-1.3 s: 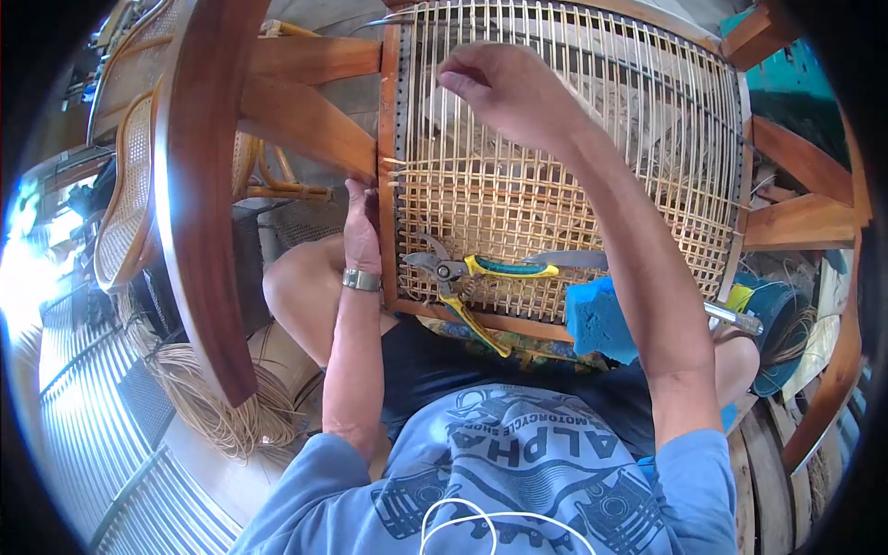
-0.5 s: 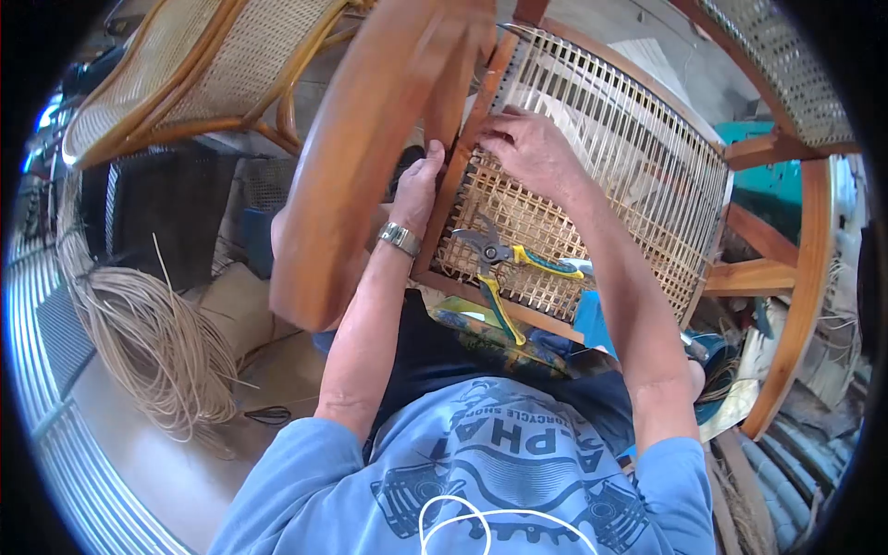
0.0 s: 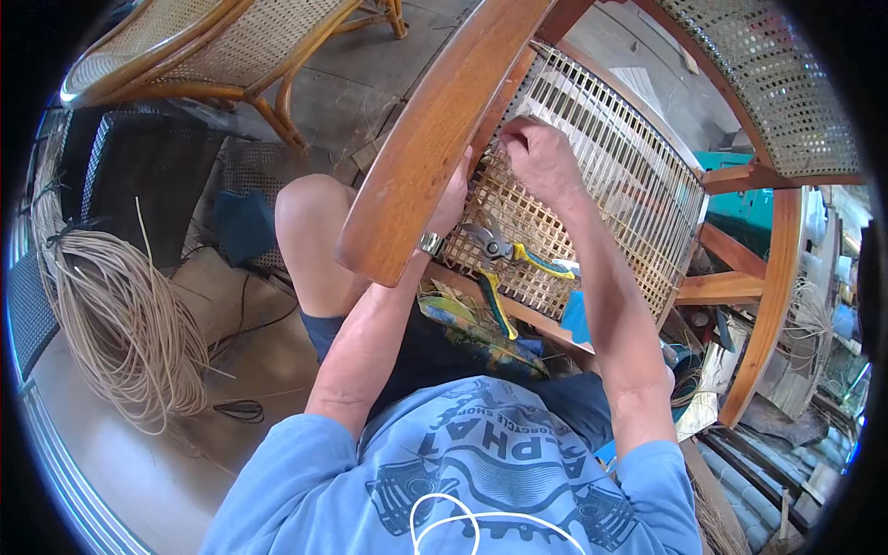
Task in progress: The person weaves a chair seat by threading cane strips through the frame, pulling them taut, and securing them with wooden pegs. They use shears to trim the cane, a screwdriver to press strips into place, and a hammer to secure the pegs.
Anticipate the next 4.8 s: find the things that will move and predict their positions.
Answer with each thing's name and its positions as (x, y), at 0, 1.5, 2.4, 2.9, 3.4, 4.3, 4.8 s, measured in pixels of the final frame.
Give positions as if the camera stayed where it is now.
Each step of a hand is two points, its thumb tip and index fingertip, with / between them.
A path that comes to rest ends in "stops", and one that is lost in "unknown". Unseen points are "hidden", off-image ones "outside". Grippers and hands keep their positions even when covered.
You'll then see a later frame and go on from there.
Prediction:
left hand: (470, 152)/(454, 144) (489, 139)/(490, 139) (489, 140)/(490, 140) (488, 139)/(489, 151) (482, 136)/(482, 145) (461, 150)/(452, 151) (467, 151)/(459, 154)

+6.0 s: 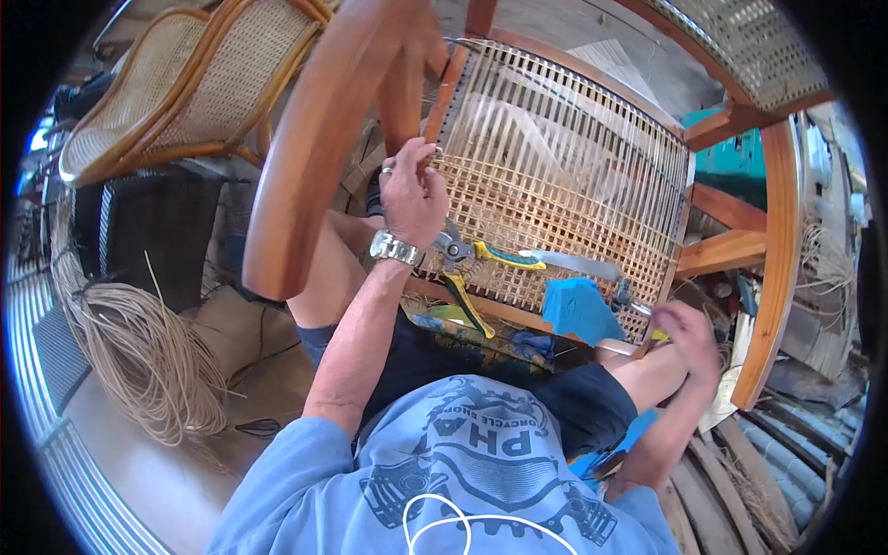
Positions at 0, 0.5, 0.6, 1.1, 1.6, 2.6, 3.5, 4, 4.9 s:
long thin cane strip: (555, 187) (567, 192) (565, 192) (567, 193) (572, 194) (546, 186) (574, 195) stops
left hand: (429, 171)/(428, 144) (441, 164)/(439, 147) (439, 163)/(437, 146) (449, 165)/(443, 148) (444, 151)/(440, 147) (459, 179)/(456, 131) (452, 164)/(459, 149) (441, 169)/(449, 137) (448, 165)/(427, 141)
right hand: (660, 315)/(654, 310) (683, 260)/(683, 253) (678, 258)/(683, 241) (686, 247)/(695, 235) (695, 251)/(708, 240) (700, 258)/(704, 249) (694, 256)/(697, 248) (691, 265)/(694, 254) (707, 404)/(709, 399)

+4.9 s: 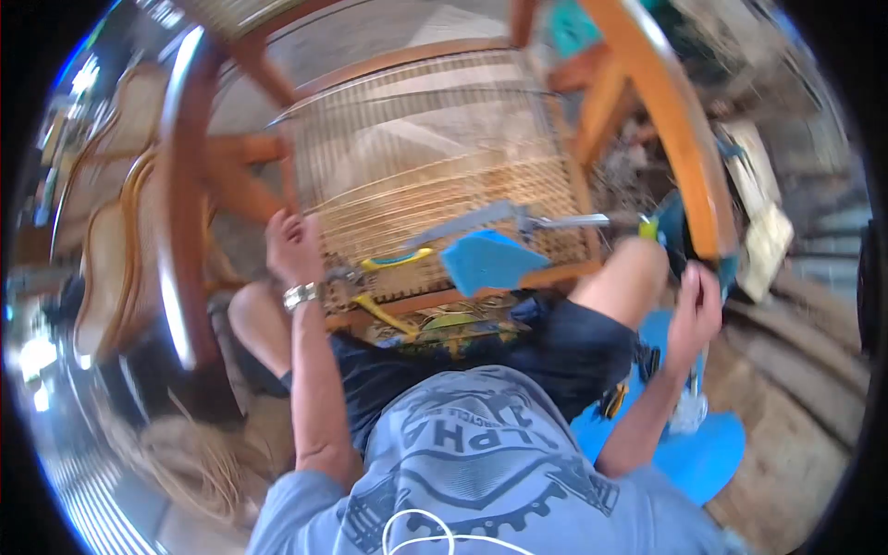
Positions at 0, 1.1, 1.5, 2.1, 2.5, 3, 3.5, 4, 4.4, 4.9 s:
long thin cane strip: (433, 166) (295, 220) (286, 228) (284, 228) (285, 226) (284, 229) (281, 230) (296, 220) (309, 211) (326, 200)
left hand: (310, 218)/(288, 211) (304, 237)/(285, 226) (306, 233)/(294, 230) (298, 236)/(290, 226) (296, 240)/(289, 225) (290, 237)/(285, 227) (287, 239)/(284, 230) (296, 241)/(293, 232) (294, 243)/(293, 232) (291, 242)/(287, 228)
right hand: (693, 272)/(693, 266) (298, 216)/(292, 210) (295, 228)/(288, 224) (297, 233)/(288, 232) (295, 229)/(290, 227) (297, 231)/(290, 229) (296, 234)/(290, 232) (292, 230)/(288, 228) (291, 232)/(288, 230) (276, 179)/(277, 178)

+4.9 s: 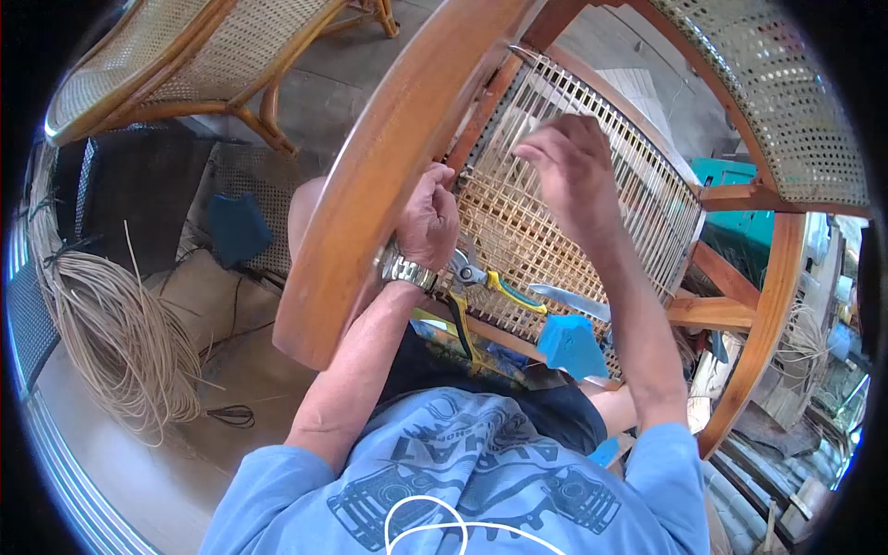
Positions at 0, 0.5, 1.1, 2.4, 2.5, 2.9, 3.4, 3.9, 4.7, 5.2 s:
metal-shafted hammer: (628, 351) (628, 351) (628, 351) (628, 351) (628, 351) (626, 341) (522, 198) (550, 235) (577, 319) (577, 319)
long thin cane strip: (520, 194) (493, 185) (468, 172) (584, 237) (584, 233) (598, 238) (604, 249) (601, 240) (582, 220) (597, 241)
left hand: (439, 188)/(451, 172) (455, 194)/(453, 185) (460, 185)/(454, 175) (460, 182)/(450, 164) (458, 181)/(447, 164) (478, 171)/(464, 158) (470, 168)/(464, 153) (476, 169)/(473, 166) (584, 247)/(582, 206) (661, 310)/(670, 287)
right hand: (526, 143)/(529, 144) (494, 159)/(495, 152) (476, 158)/(473, 152) (660, 440)/(662, 430) (660, 429)/(665, 418) (639, 360)/(647, 354) (548, 243)/(549, 227) (595, 282)/(599, 262) (682, 295)/(683, 285) (676, 301)/(677, 294)

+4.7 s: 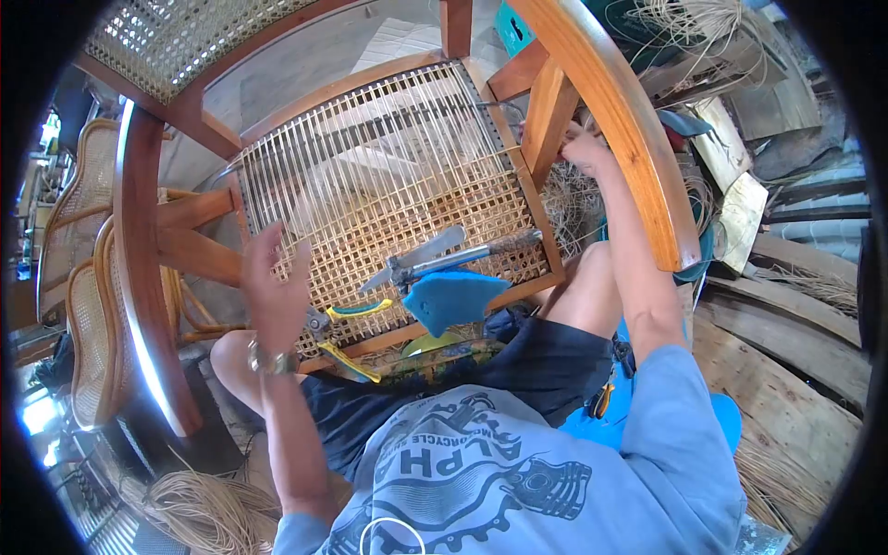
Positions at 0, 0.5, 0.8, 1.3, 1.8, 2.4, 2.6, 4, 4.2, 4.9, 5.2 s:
long thin cane strip: (395, 189) (400, 194) (388, 200) (396, 198) (385, 199) (383, 199) (384, 199) (389, 198) (387, 200) stops
left hand: (303, 248)/(280, 227) (505, 174)/(490, 147) (517, 179)/(495, 157) (318, 260)/(291, 232) (270, 256)/(270, 252) (280, 258)/(274, 251) (312, 258)/(294, 238) (300, 235)/(307, 220) (246, 252)/(244, 232) (261, 266)/(260, 257) (263, 264)/(261, 254)
right hand: (547, 130)/(541, 122) (556, 140)/(553, 133) (564, 133)/(560, 125) (574, 132)/(573, 122) (576, 133)/(577, 125) (568, 135)/(564, 128) stops

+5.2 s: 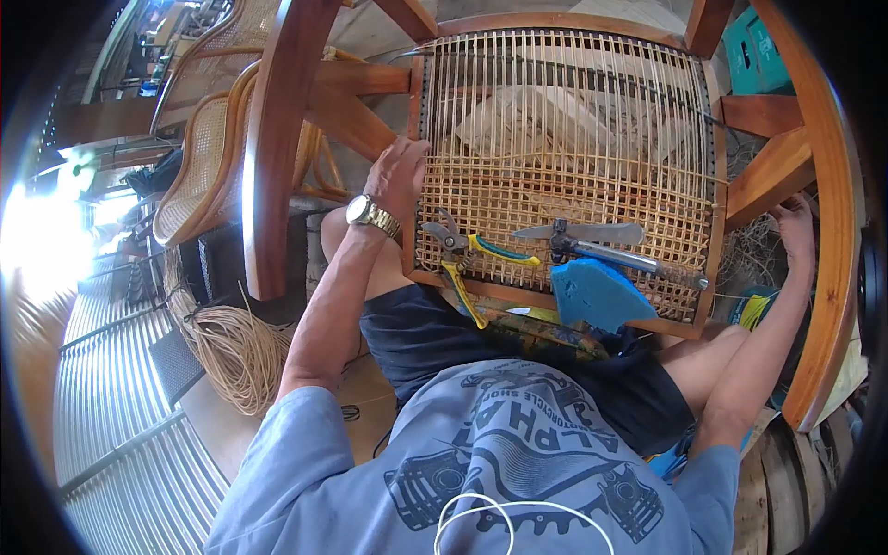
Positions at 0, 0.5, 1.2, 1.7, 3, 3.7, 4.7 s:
long thin cane strip: (576, 158) (576, 157) (589, 155) (586, 155) (613, 155) (678, 170) (721, 201)
left hand: (422, 159)/(424, 149) (425, 161)/(428, 153) (468, 155)/(468, 146) (499, 171)/(487, 155) (606, 162)/(605, 152) (681, 178)/(677, 166) (714, 184)/(723, 173)
right hand: (766, 197)/(765, 186) (764, 198)/(762, 188) (766, 197)/(765, 190) (768, 192)/(766, 183) (779, 230)/(780, 220) (764, 263)/(766, 257) (737, 255)/(744, 248)

